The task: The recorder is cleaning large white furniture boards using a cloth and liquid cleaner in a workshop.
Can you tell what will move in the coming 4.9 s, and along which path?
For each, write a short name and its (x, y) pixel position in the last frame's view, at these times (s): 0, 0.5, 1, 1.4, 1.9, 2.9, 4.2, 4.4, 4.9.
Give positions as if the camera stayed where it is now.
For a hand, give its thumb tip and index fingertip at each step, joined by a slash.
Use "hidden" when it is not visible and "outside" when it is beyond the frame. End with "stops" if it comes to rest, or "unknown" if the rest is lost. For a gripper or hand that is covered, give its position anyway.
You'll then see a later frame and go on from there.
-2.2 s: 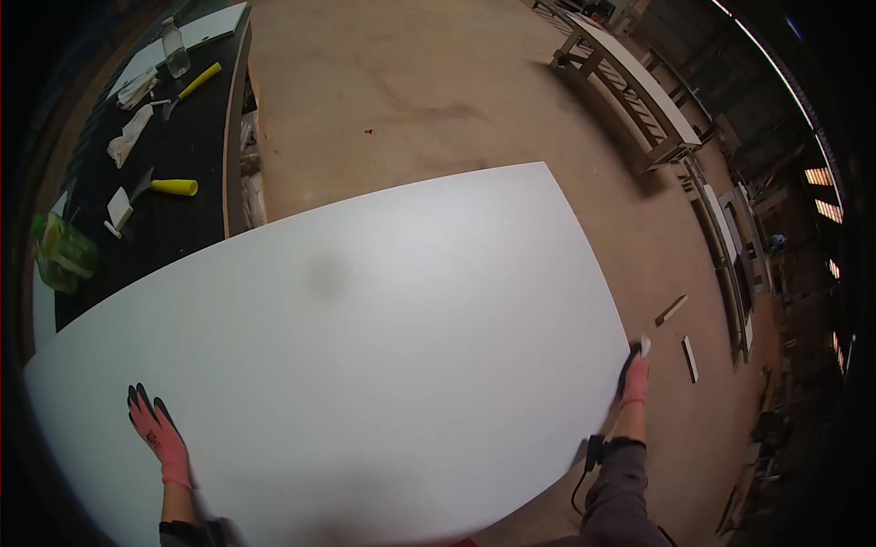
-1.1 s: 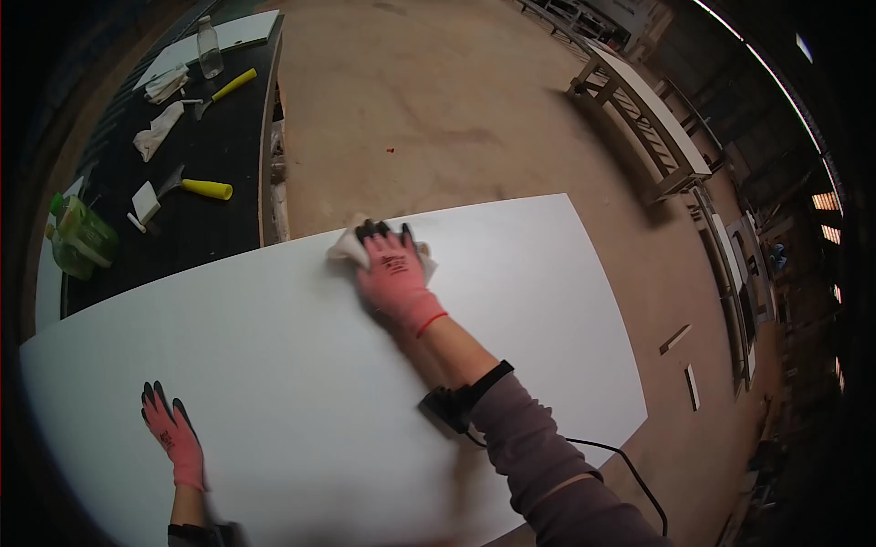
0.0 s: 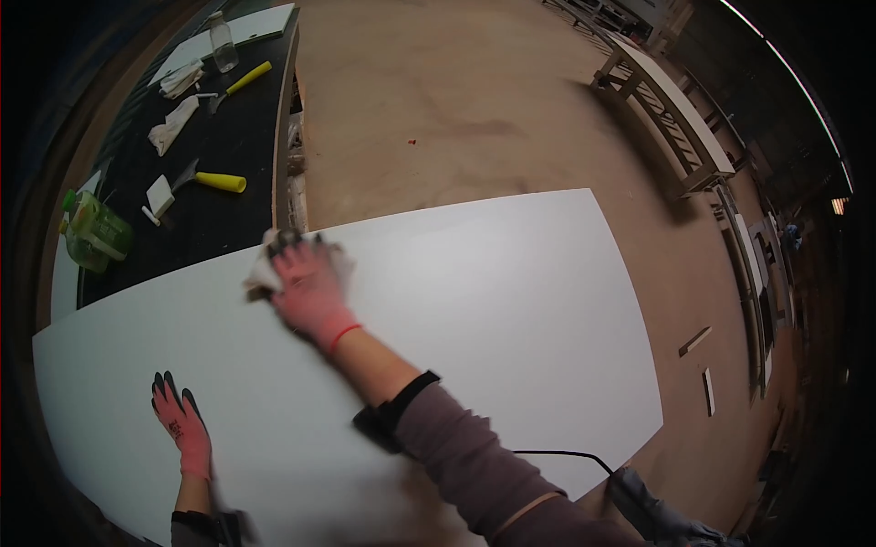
off-white wiping cloth: (290, 269) (624, 258) (195, 409) (189, 412) (488, 538) (369, 530) (257, 529) (411, 534) (257, 516)
left hand: (184, 393)/(167, 372) (192, 392)/(169, 372) (118, 405)/(119, 380) (117, 472)/(102, 448) (168, 534)/(147, 501) (164, 530)/(141, 502) (177, 489)/(176, 463) (201, 488)/(210, 468) (183, 490)/(174, 468)
right hand: (284, 292)/(288, 254) (617, 259)/(633, 256) (195, 423)/(184, 396) (184, 433)/(184, 399) (501, 537)/(495, 531) (347, 528)/(381, 525) (224, 530)/(228, 517) (446, 537)/(436, 531) (234, 512)/(241, 511)

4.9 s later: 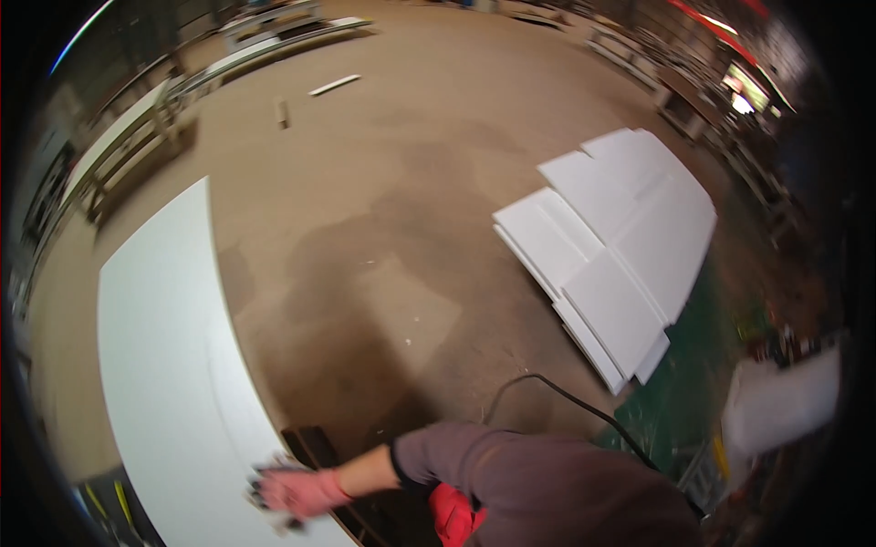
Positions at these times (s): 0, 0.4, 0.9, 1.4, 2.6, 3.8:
large white furniture board: (185, 438) (185, 438) (185, 438) (185, 438) outside outside
off-white wiping cloth: (278, 492) outside (349, 483) (264, 419) (339, 503) (393, 480)
right hand: (273, 511)/(279, 506) outside (345, 483)/(348, 486) (284, 434)/(265, 408) (326, 506)/(311, 493) (359, 476)/(361, 474)

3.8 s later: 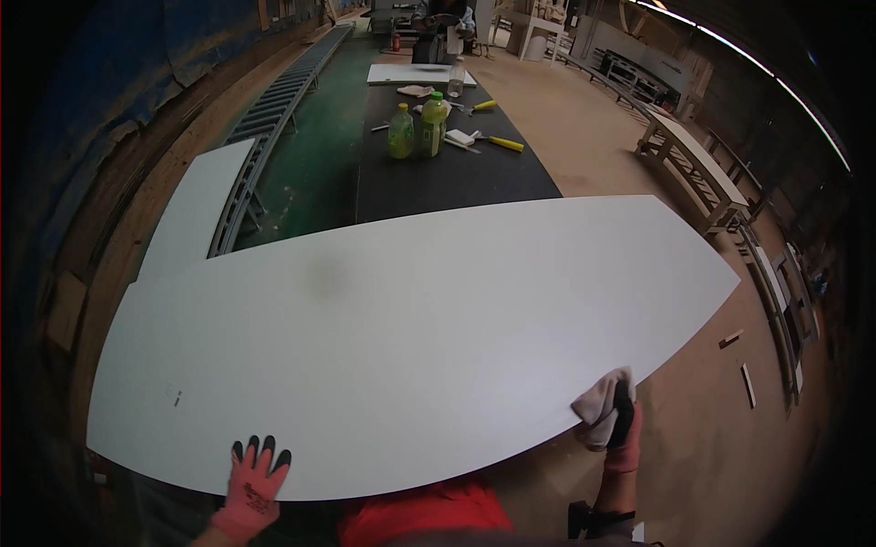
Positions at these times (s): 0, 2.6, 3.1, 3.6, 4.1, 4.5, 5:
large white furniture board: (397, 349) (450, 134) (492, 142) (475, 202) (467, 253) (469, 280) (465, 289)
off-white wiping cloth: (602, 405) (594, 234) (648, 292) (651, 330) (663, 371) (664, 382) (666, 382)
right hand: (625, 382)/(610, 384) (610, 232)/(610, 232) (660, 283)/(651, 284) (667, 323)/(657, 319) (666, 338)/(656, 333) (677, 366)/(669, 363) (680, 369)/(666, 370)

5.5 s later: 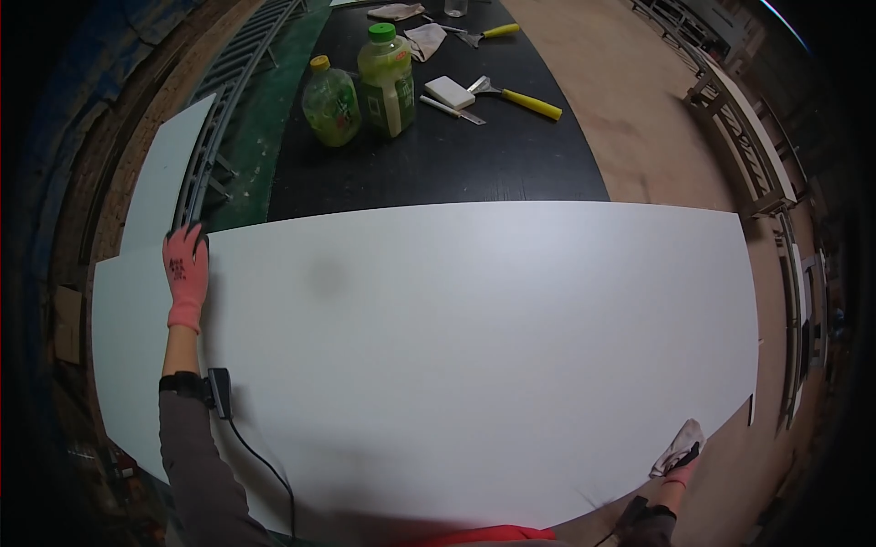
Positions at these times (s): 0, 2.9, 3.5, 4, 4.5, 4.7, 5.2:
large white furniture board: (431, 362) (535, 307) stops
off-white wiping cloth: (679, 447) (755, 404) (592, 427) (725, 341) (679, 436) (746, 375) (717, 408)
left hand: (199, 241)/(196, 227) (475, 312)/(480, 277) (456, 296)/(457, 265) (583, 273)/(579, 244) (667, 228)/(667, 209) unknown
right hand: (697, 443)/(685, 438) (754, 403)/(754, 402) (576, 457)/(589, 421) (714, 349)/(728, 333) (677, 436)/(682, 415) (735, 387)/(743, 372) (711, 428)/(722, 401)

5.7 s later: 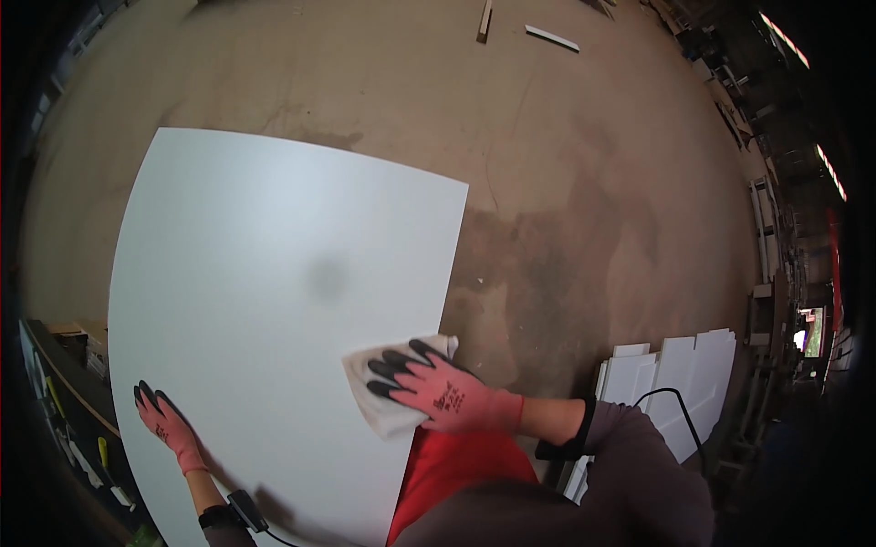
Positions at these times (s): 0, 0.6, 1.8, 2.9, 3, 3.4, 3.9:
off-white wiping cloth: (393, 383) (292, 150) (419, 178) (142, 208) (178, 133) (182, 134) (137, 283)
left hand: (157, 396)/(140, 384) (171, 426)/(147, 413) (173, 425)/(149, 412) (189, 497)/(173, 500) (194, 496)/(178, 500) (195, 497)/(179, 500) (187, 488)/(175, 496)
right hand: (423, 408)/(396, 369) (282, 182)/(284, 142) (406, 205)/(416, 162) (136, 244)/(133, 213) (159, 165)/(169, 135) (170, 160)/(176, 133) (141, 307)/(128, 274)

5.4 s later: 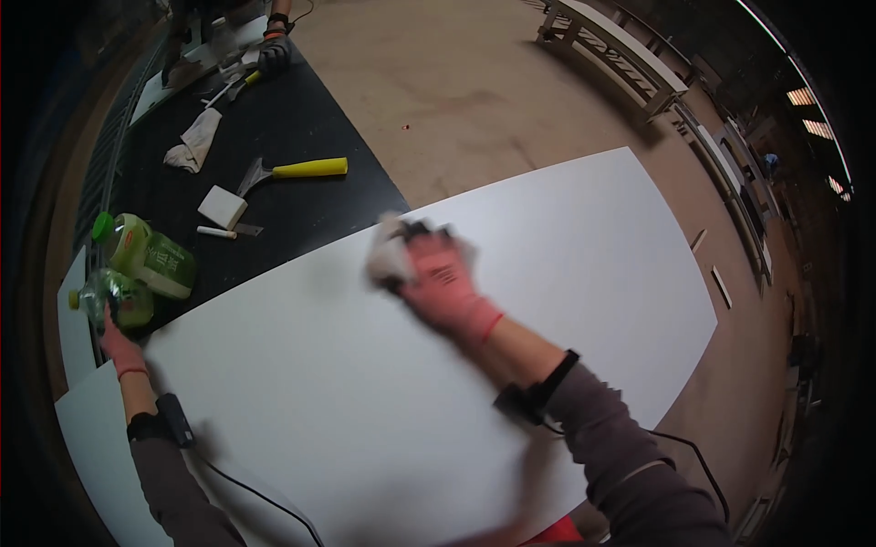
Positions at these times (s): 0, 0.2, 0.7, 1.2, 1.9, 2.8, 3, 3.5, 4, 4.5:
off-white wiping cloth: (411, 254) (268, 390) (582, 190) (667, 221) (573, 202) (511, 201) (422, 225) (580, 175) (419, 271) (643, 167)
green bottle with yellow cap: (116, 301) (89, 316) (353, 313) (626, 224) (507, 272) (284, 387) (282, 382) (277, 394) (294, 375) (350, 362)
left hand: (119, 300)/(117, 297) (81, 326)/(75, 315) (314, 335)/(285, 285) (591, 234)/(574, 215) (453, 312)/(426, 280) (268, 415)/(232, 407) (280, 411)/(249, 403) (269, 430)/(252, 417) (275, 423)/(261, 395) (331, 427)/(309, 396)
right hand: (414, 281)/(420, 249) (273, 425)/(253, 382) (568, 195)/(584, 179) (662, 232)/(669, 213) (561, 213)/(564, 189) (498, 212)/(503, 182) (410, 247)/(407, 214) (572, 187)/(583, 169) (426, 306)/(406, 264) (645, 177)/(647, 165)

